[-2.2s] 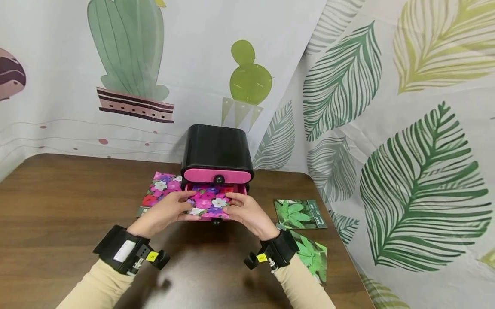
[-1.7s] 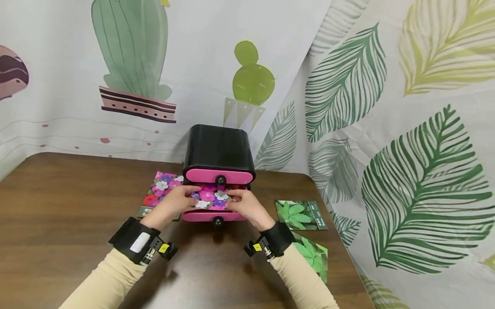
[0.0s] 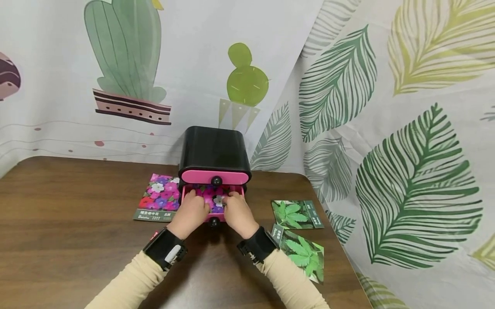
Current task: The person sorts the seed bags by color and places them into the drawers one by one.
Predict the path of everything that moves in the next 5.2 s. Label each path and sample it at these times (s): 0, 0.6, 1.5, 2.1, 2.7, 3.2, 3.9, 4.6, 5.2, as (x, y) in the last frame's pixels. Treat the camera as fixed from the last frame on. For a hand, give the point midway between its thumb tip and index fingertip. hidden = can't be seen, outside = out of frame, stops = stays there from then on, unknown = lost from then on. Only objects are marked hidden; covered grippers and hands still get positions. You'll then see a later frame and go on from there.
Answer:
pink flower seed packet: (159, 197) (159, 197) (162, 197) (163, 196) (153, 196) (144, 195) (142, 214) (186, 225) (202, 210)
left hand: (201, 208) (158, 187) (143, 199) (144, 207) unknown
right hand: (222, 204) (211, 217) (208, 224) (206, 223) (207, 222) (207, 222) (207, 222) (215, 203) (216, 203)

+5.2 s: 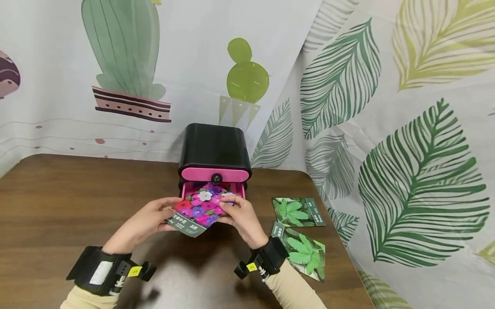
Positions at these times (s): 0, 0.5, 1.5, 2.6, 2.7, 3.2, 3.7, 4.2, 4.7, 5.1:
pink flower seed packet: (201, 209) (207, 199) (213, 197) (213, 198) (213, 198) (213, 193) (213, 193) (213, 193) (213, 193) hidden
pink drawer with black knob: (236, 191) (236, 191) (236, 191) (236, 191) (236, 191) (236, 191) (212, 213) (213, 210) (213, 201) (213, 195)
left hand: (176, 204) (186, 195) (198, 196) (201, 199) (199, 192) (190, 162) (194, 166) stops
right hand: (217, 201) (213, 201) (217, 197) (218, 197) (219, 197) (220, 204) (208, 221) (208, 218) (207, 206) (208, 198)

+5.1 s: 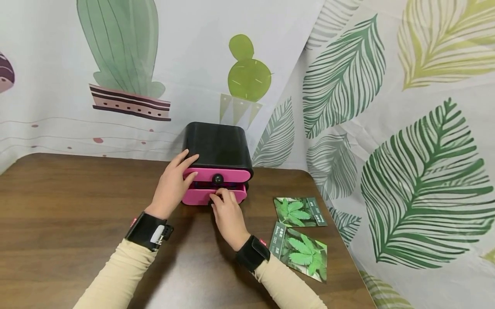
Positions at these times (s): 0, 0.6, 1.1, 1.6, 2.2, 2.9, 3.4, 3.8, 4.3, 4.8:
pink drawer with black knob: hidden (207, 201) (207, 201) (209, 202) (209, 206) (210, 216) (208, 217) (207, 212) stops
right hand: (208, 199) (208, 192) (216, 200) (208, 203) (206, 209) (207, 225) (207, 229) (215, 234) (271, 234) (294, 242)

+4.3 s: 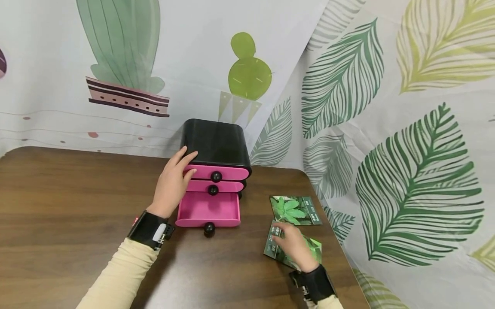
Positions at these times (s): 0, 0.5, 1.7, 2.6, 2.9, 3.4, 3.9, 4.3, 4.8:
green leaf seed packet: (293, 249) (291, 250) (256, 249) (217, 231) (215, 225) (212, 213) (213, 205) stops
left hand: (193, 162) (193, 162) (186, 175) (195, 230) (191, 218) (193, 211) (197, 205) (196, 204) (201, 204)
right hand: (268, 232) (290, 239) (258, 233) (230, 224) (224, 223) (225, 210) (219, 207) (213, 207) (209, 208)

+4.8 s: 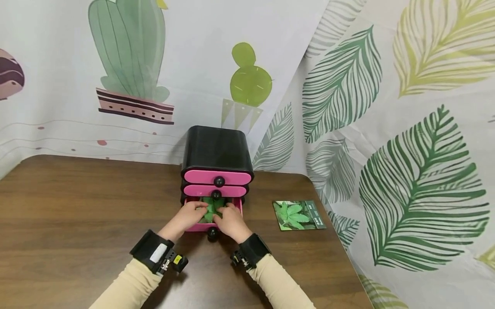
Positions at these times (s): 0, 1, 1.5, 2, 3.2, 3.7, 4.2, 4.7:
green leaf seed packet: (298, 215) (298, 215) (298, 215) (295, 215) (270, 227) (248, 227) (234, 227) (226, 227)
left hand: (204, 208) (209, 230) (212, 235) (211, 234) (214, 236) (214, 238) (216, 237) (207, 230)
right hand: (212, 212) (260, 199) (297, 203) (302, 210) (288, 219) (269, 222) (257, 225) (247, 231)

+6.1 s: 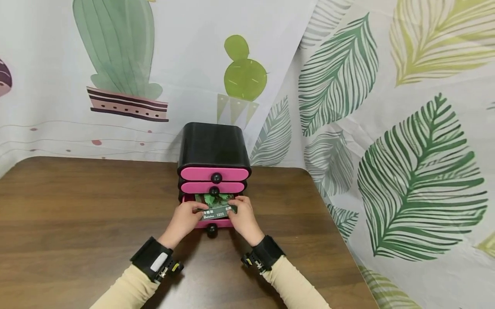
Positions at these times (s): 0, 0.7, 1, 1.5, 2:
left hand: (202, 210) (198, 209) (198, 206) (191, 172) (193, 166)
right hand: (225, 207) (218, 210) (217, 211) (208, 227) (204, 229)

